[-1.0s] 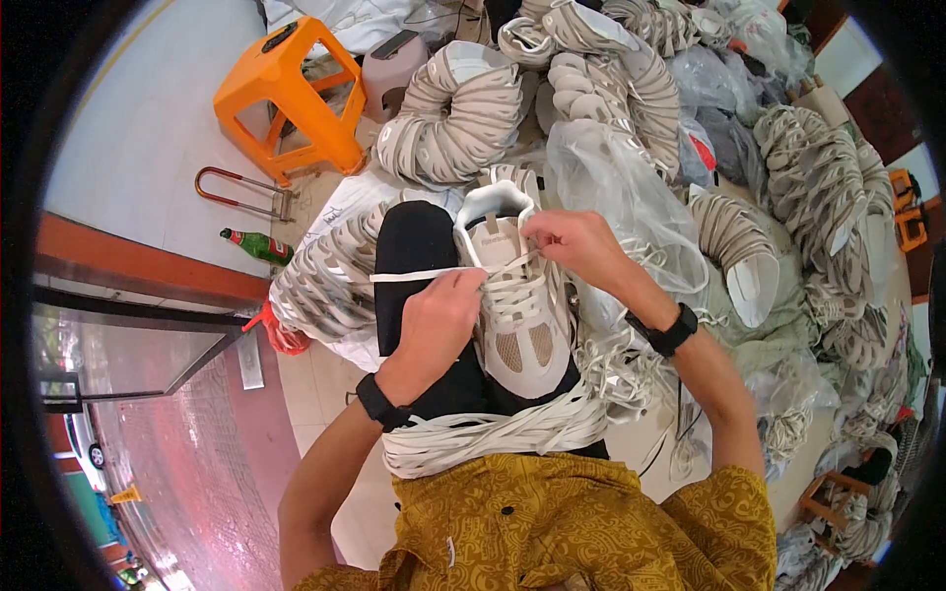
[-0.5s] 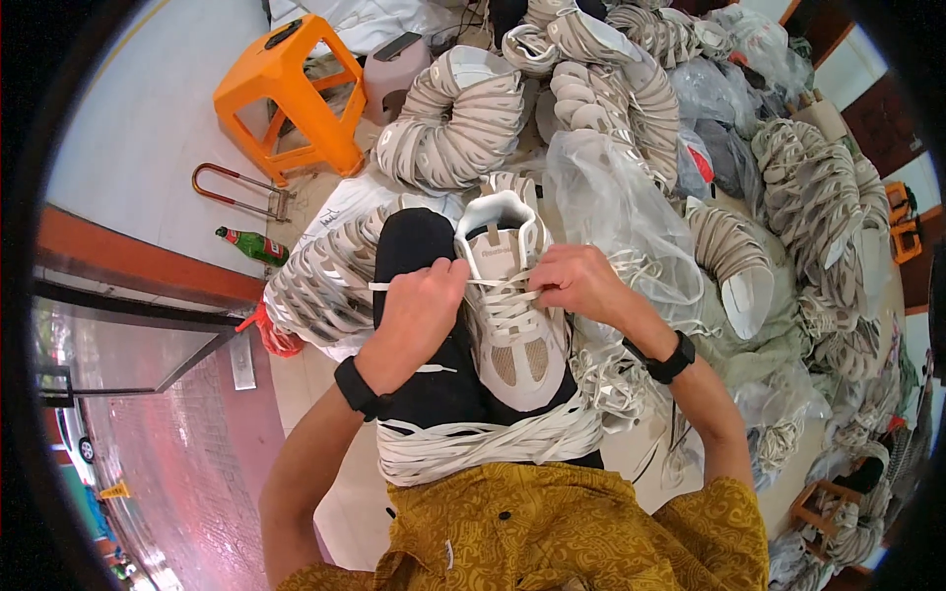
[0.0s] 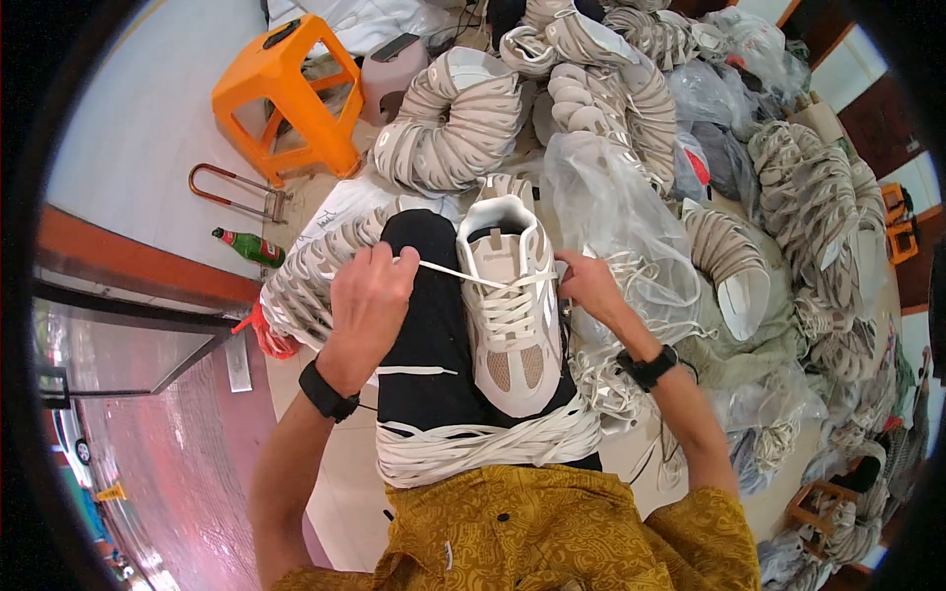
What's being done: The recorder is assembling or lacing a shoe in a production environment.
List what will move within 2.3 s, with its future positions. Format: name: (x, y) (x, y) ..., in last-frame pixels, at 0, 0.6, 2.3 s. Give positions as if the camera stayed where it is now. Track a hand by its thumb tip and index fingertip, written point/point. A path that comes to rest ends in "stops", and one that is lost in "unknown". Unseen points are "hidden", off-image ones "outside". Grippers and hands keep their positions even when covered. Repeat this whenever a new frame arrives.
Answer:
white flat shoelace: (507, 288) (504, 257) (517, 294)
left hand: (400, 266)/(404, 259) (522, 256)/(521, 243) (191, 259)/(202, 251)
right hand: (562, 286)/(557, 262) (543, 230)/(524, 209) unknown

